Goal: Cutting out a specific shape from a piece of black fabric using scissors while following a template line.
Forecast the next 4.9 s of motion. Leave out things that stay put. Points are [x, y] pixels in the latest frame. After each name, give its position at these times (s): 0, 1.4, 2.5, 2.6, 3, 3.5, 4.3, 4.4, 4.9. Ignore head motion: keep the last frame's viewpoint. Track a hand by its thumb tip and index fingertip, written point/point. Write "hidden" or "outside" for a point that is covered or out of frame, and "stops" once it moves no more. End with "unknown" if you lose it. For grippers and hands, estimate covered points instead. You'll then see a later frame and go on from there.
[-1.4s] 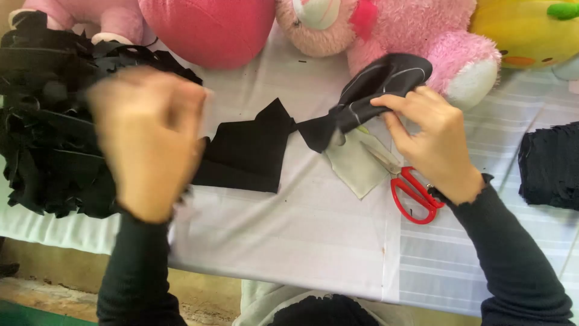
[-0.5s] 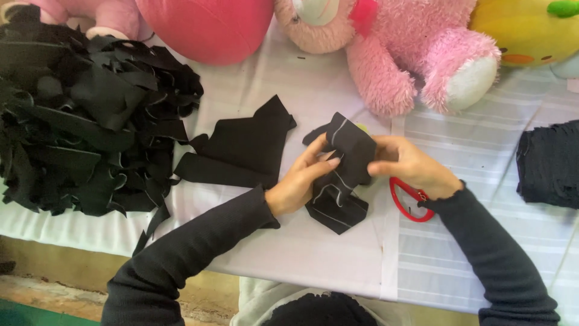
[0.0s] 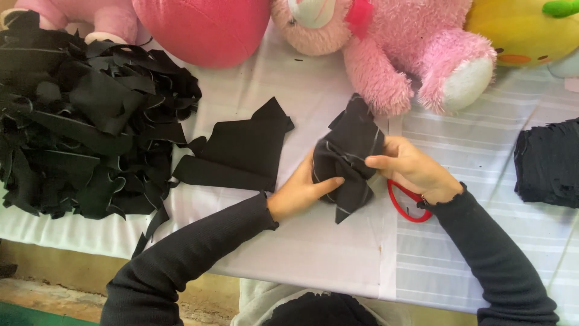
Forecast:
black fabric piece with white outline: [349, 156] [330, 135] [344, 153] [344, 154] [345, 149] [334, 142] stops
red-handled scissors: [400, 190] [392, 166] [400, 172] [402, 173] [403, 169] [375, 208] [373, 200] [373, 200] [379, 205]
left hand: [342, 180]/[337, 142] [339, 170]/[341, 132] [352, 200]/[365, 167] [354, 201]/[367, 173] [349, 191]/[363, 161] [339, 165]/[335, 121] [342, 171]/[332, 124] [341, 170]/[331, 124] [337, 174]/[337, 127]
right hand: [363, 160]/[351, 148] [397, 183]/[392, 156] [365, 193]/[376, 164] [371, 186]/[384, 162] [385, 178]/[383, 159] [378, 202]/[342, 219] [376, 193]/[355, 209] [373, 190]/[355, 211] [380, 204]/[356, 220]

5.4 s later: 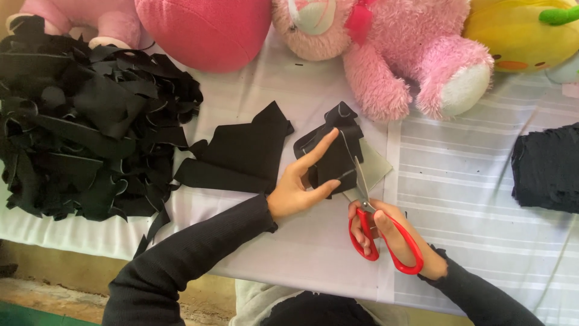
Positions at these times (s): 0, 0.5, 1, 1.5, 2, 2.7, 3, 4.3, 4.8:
black fabric piece with white outline: [334, 152] [336, 154] [336, 155] [334, 151] [334, 151] [334, 152] [333, 153] [343, 161] [344, 159]
left hand: [337, 181]/[334, 132] [338, 185]/[338, 138] [338, 187]/[339, 139] [337, 183]/[335, 134] [333, 182]/[335, 134] [334, 183]/[336, 133] [336, 185]/[336, 134] [344, 206]/[345, 143] [343, 204]/[344, 143]
right hand: [378, 210]/[353, 225] [376, 206]/[352, 219] [377, 208]/[352, 219] [371, 204]/[357, 220] [367, 203]/[358, 220] [363, 202]/[358, 222] [380, 209]/[351, 229] [373, 202]/[368, 229] [369, 198]/[362, 223]

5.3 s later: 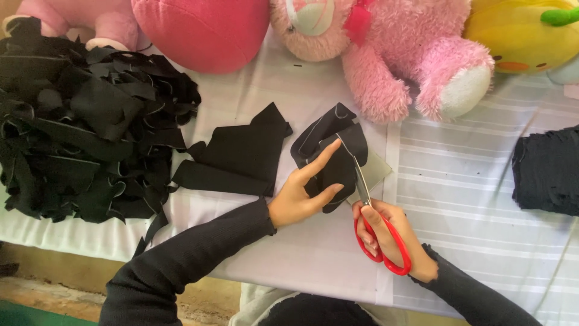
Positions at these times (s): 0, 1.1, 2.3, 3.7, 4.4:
left hand: [339, 185]/[337, 143] [346, 204]/[340, 148] [339, 206]/[342, 151] [339, 205]/[341, 147] [344, 222]/[350, 156]
right hand: [363, 205]/[356, 224] [370, 206]/[353, 222] [374, 214]/[355, 230] [367, 206]/[361, 230] [375, 211]/[369, 236]

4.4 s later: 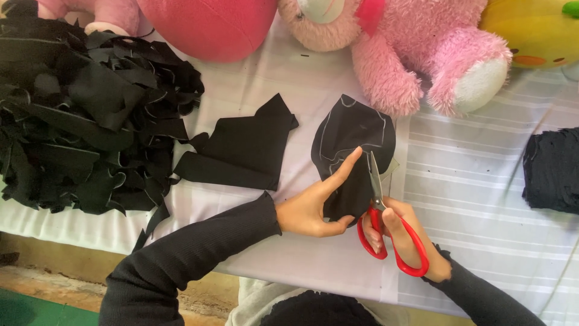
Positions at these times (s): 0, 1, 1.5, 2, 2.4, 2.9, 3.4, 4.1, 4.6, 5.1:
black fabric piece with white outline: [354, 156] [353, 159] [353, 159] [354, 158] [353, 159] [353, 158] [353, 158] [328, 140] [335, 153] [337, 156]
left hand: [350, 219]/[359, 151] [355, 223]/[358, 154] [353, 222]/[358, 154] [354, 223]/[361, 155] [353, 222]/[358, 154] [353, 224]/[360, 155] [354, 222]/[358, 155] [334, 163]/[343, 148] [338, 174]/[341, 136] [344, 181]/[348, 142]
right hand: [384, 209]/[376, 234] [377, 204]/[374, 229] [377, 200]/[380, 229] [380, 206]/[376, 229] [379, 208]/[377, 230] [375, 204]/[373, 227] [377, 201]/[375, 228] [381, 211]/[363, 221] [375, 218]/[361, 224] [369, 210]/[365, 226]

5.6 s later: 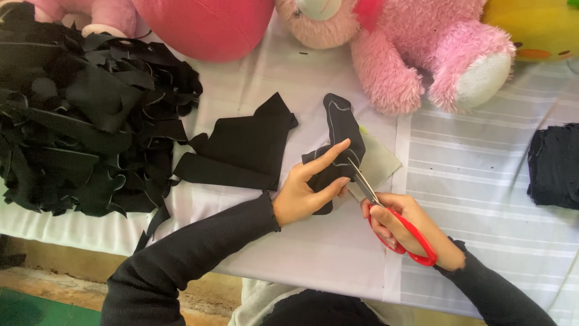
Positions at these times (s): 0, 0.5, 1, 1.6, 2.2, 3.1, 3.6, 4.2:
black fabric piece with white outline: [337, 156] [340, 159] [352, 171] stops
red-handled scissors: [379, 206] [390, 210] [397, 223] [396, 227] [400, 218] stops
left hand: [345, 181]/[348, 141] [350, 196]/[347, 133] [350, 221]/[375, 176] [351, 222]/[377, 174] [350, 197]/[363, 181] [347, 197]/[364, 174] stops
right hand: [370, 205]/[364, 223] [388, 219]/[377, 230] [392, 242]/[382, 241] [388, 247]/[382, 242] [392, 234]/[389, 234] [384, 229]/[397, 234] stops

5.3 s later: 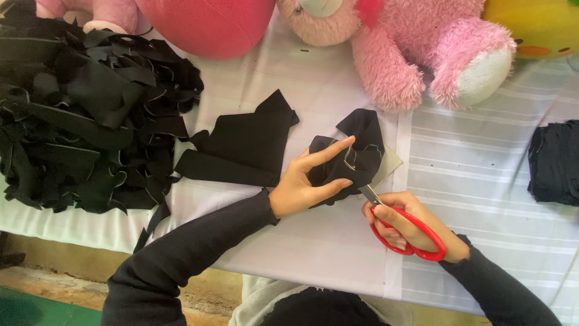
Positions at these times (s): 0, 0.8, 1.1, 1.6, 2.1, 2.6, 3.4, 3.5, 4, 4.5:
black fabric piece with white outline: [347, 158] [347, 161] [346, 161] [347, 166] [348, 171] [347, 170] [347, 165] stops
left hand: [348, 185]/[350, 139] [342, 172]/[346, 139] [343, 172]/[343, 135] [352, 188]/[355, 146] [350, 190]/[355, 147] [349, 192]/[356, 147] [344, 179]/[351, 144] stops
right hand: [372, 207]/[369, 226] [373, 206]/[370, 224] [380, 211]/[367, 225] [375, 214]/[362, 224] [371, 221]/[366, 231] [366, 222]/[369, 231] [369, 215]/[367, 226] [368, 217]/[366, 226] [370, 209]/[366, 223] [371, 206]/[366, 223]

